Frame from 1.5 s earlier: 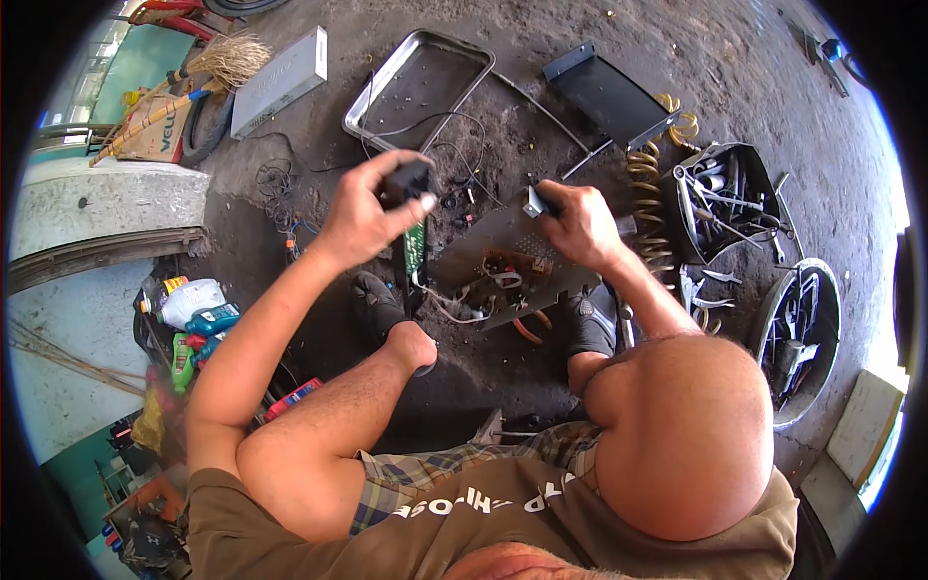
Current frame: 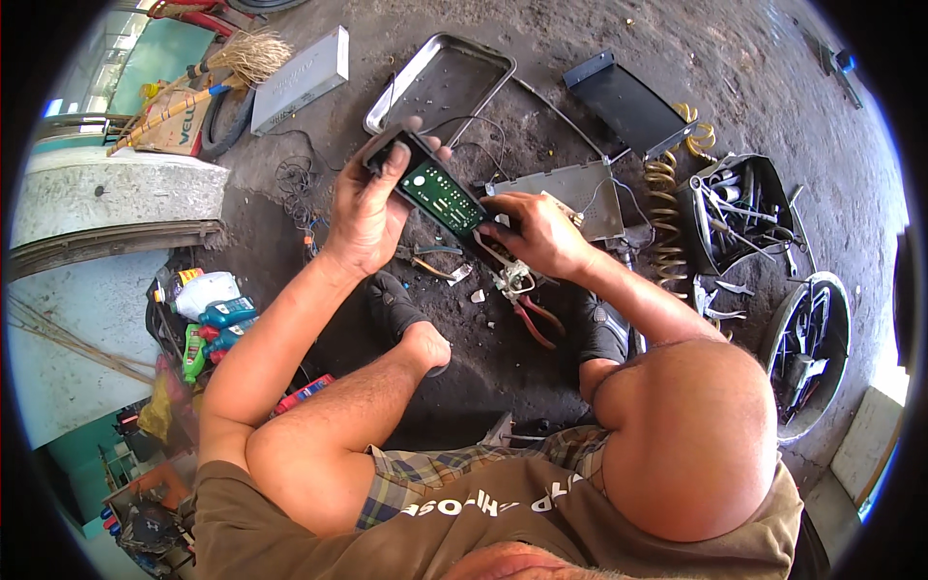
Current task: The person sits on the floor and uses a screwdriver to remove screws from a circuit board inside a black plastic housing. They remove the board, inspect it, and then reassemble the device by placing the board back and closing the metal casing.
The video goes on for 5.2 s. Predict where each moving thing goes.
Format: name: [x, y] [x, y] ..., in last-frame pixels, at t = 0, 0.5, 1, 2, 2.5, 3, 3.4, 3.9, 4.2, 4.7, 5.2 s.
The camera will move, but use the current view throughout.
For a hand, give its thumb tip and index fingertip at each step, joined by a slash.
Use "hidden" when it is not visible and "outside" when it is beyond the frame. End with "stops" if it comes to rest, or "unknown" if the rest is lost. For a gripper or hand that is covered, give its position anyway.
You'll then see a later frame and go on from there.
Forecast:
black plastic housing with circuit boards: [439, 196] [460, 189] [469, 193] [522, 183] [474, 168] [438, 169] [433, 156] [438, 156] [439, 152] [437, 147] [441, 138]
red-handled screwdriver: hidden hidden hidden hidden hidden [569, 236] [546, 173] [519, 237] stops
left hand: [401, 150]/[417, 123] [445, 182]/[455, 156] [462, 166]/[471, 158] [469, 212]/[476, 178] [462, 193]/[472, 187] [405, 161]/[447, 191] [412, 160]/[438, 182] [418, 163]/[431, 186] [420, 163]/[430, 180] [419, 162]/[428, 182] [430, 171]/[423, 176]
right hand: [485, 234]/[482, 204] [479, 224]/[470, 233] [472, 261]/[459, 230] [503, 228]/[491, 231] [481, 225]/[491, 211] [596, 182]/[588, 190] [567, 200]/[554, 184] [535, 251]/[520, 236] [534, 249]/[521, 241] [541, 247]/[526, 245] [541, 242]/[527, 251]

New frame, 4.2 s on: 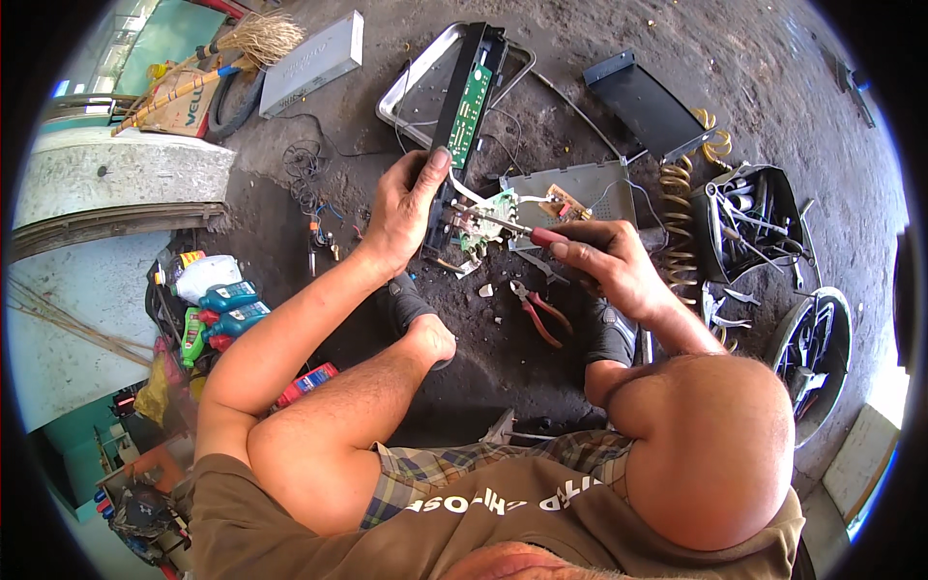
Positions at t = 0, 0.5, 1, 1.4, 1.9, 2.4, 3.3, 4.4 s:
black plastic housing with circuit boards: [461, 142] [460, 136] [464, 128] [467, 123] [470, 126] [468, 127] [456, 149] [468, 156]
left hand: [442, 152]/[450, 171] [441, 151]/[447, 172] [453, 161]/[442, 165] [458, 168]/[439, 164] [450, 154]/[440, 162] [453, 151]/[442, 160] [449, 163]/[447, 176] [460, 178]/[453, 187]
right hand: [555, 248]/[540, 238] [562, 246]/[545, 242] [561, 241]/[546, 249] [562, 242]/[532, 260] [550, 248]/[530, 252] [544, 256]/[532, 230] [559, 233]/[550, 208] [558, 232]/[542, 226]

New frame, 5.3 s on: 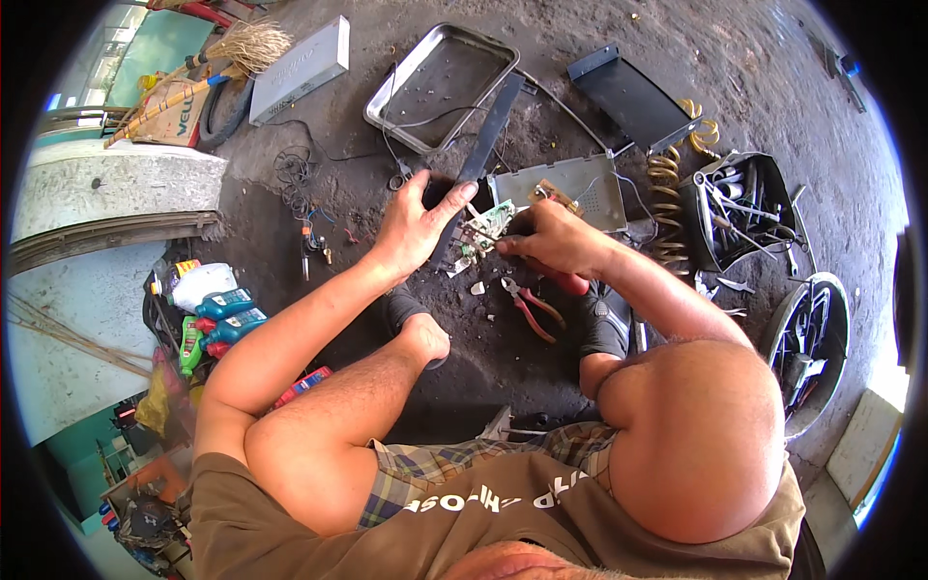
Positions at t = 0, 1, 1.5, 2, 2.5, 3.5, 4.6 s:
black plastic housing with circuit boards: [477, 162] [451, 189] [443, 194] [435, 192] [416, 160] [424, 149] [438, 139]
red-handled screwdriver: [558, 274] [513, 168] [535, 150] [563, 222] [492, 248] [509, 238] [507, 242]
left hand: [474, 188]/[455, 190] [447, 202]/[449, 220] [436, 203]/[445, 224] [426, 195]/[441, 219] [396, 167]/[422, 187] [399, 157]/[432, 180] [425, 157]/[422, 169]
right hand: [503, 251]/[512, 245] [495, 174]/[486, 161] [491, 101]/[485, 107] [543, 193]/[544, 206] [509, 255]/[490, 236] [529, 245]/[510, 233] [514, 244]/[510, 234]

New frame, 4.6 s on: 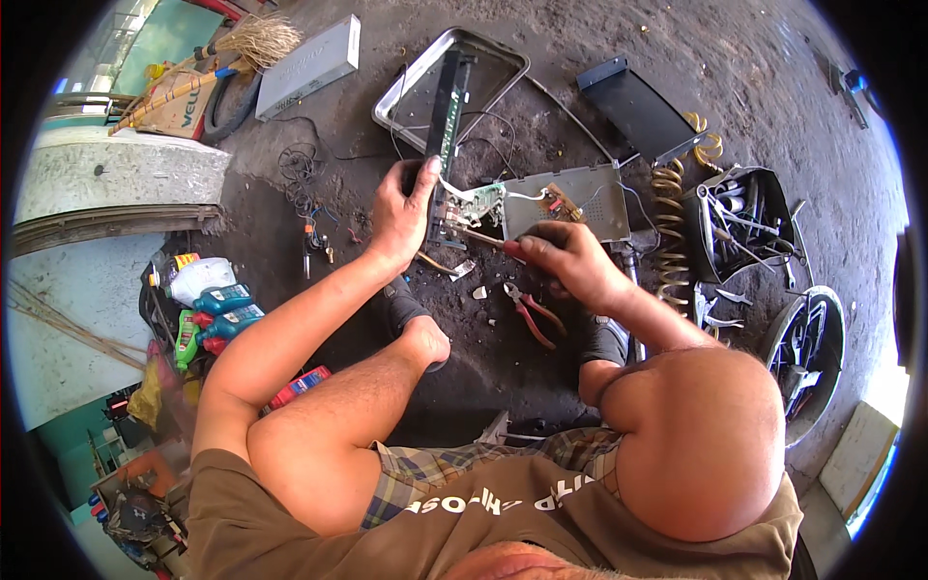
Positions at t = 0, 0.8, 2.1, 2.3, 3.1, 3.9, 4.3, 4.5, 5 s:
black plastic housing with circuit boards: [448, 142] [440, 145] [433, 155] [434, 159] [481, 152] [500, 160] [498, 202] [496, 221] [470, 202]
red-handled screwdriver: [513, 248] [516, 230] [516, 219] [518, 213] [565, 205] [603, 161] [534, 87] [506, 98] [557, 106]
left hand: [435, 160]/[431, 172] [433, 159]/[431, 174] [422, 159]/[434, 186] [422, 161]/[438, 186] [470, 146]/[488, 175] [485, 151]/[514, 186] [486, 195]/[497, 226] [488, 208]/[499, 240] [456, 198]/[477, 231]
right hand: [521, 249]/[517, 240] [533, 232]/[530, 217] [542, 213]/[548, 204] [542, 218]/[550, 206] [589, 210]/[591, 189] [627, 143]/[637, 131] [546, 92]/[561, 90] [513, 100]/[523, 96] [575, 88]/[575, 103]

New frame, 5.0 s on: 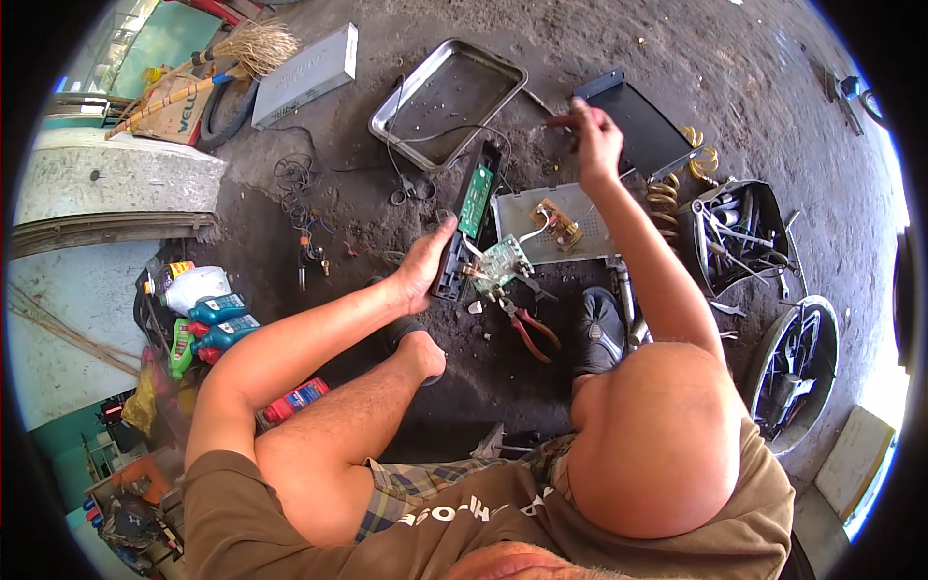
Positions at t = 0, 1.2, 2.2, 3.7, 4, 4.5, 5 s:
black plastic housing with circuit boards: [468, 217] [472, 210] [442, 218] [428, 232] [435, 233] stops
red-handled screwdriver: [557, 120] [512, 227] [551, 197] [526, 213] [532, 205] stops
left hand: [454, 213]/[474, 246] [430, 176]/[486, 192] [403, 174]/[461, 197] [399, 182]/[443, 218] [407, 181]/[451, 216] [413, 180]/[452, 215] [415, 182]/[453, 217]
right hand: [576, 103]/[575, 118] [482, 237]/[504, 234] [582, 204]/[589, 191] [549, 230]/[562, 205] [555, 221]/[565, 200] stops

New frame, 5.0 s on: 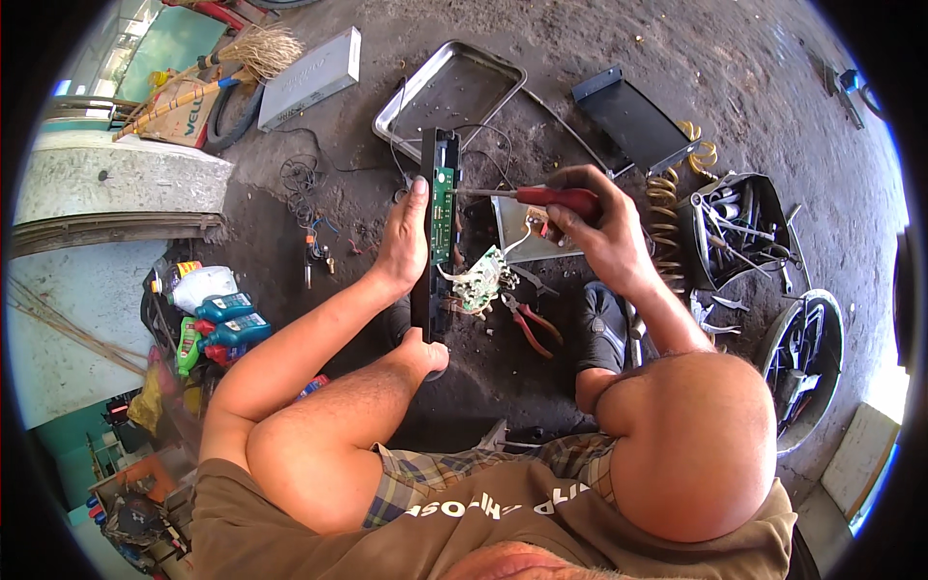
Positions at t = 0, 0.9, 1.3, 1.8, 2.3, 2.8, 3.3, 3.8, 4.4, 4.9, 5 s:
black plastic housing with circuit boards: [438, 232] [436, 224] [439, 220] [451, 235] [456, 231] [467, 217] [470, 219] [471, 216] stops
red-handled screwdriver: [528, 196] [530, 227] [530, 230] [525, 260] [539, 241] [548, 233] [547, 232] [549, 227] [553, 227] [555, 230] [561, 222]
left hand: [415, 179]/[453, 213] [399, 167]/[452, 171] [403, 167]/[454, 180] [421, 179]/[463, 210] [422, 176]/[468, 191] [434, 162]/[479, 178] [441, 162]/[483, 182] [442, 159]/[484, 187] [446, 156]/[488, 188] [447, 155]/[490, 183] [449, 155]/[492, 181]
right hand: [553, 207]/[556, 190] [556, 227]/[562, 213] [553, 230]/[562, 217] [549, 277]/[534, 259] [556, 251]/[570, 233] [565, 245]/[570, 219] [576, 244]/[577, 221] [578, 242]/[578, 214] [580, 236]/[584, 217] [584, 245]/[587, 227] [589, 239]/[592, 221]

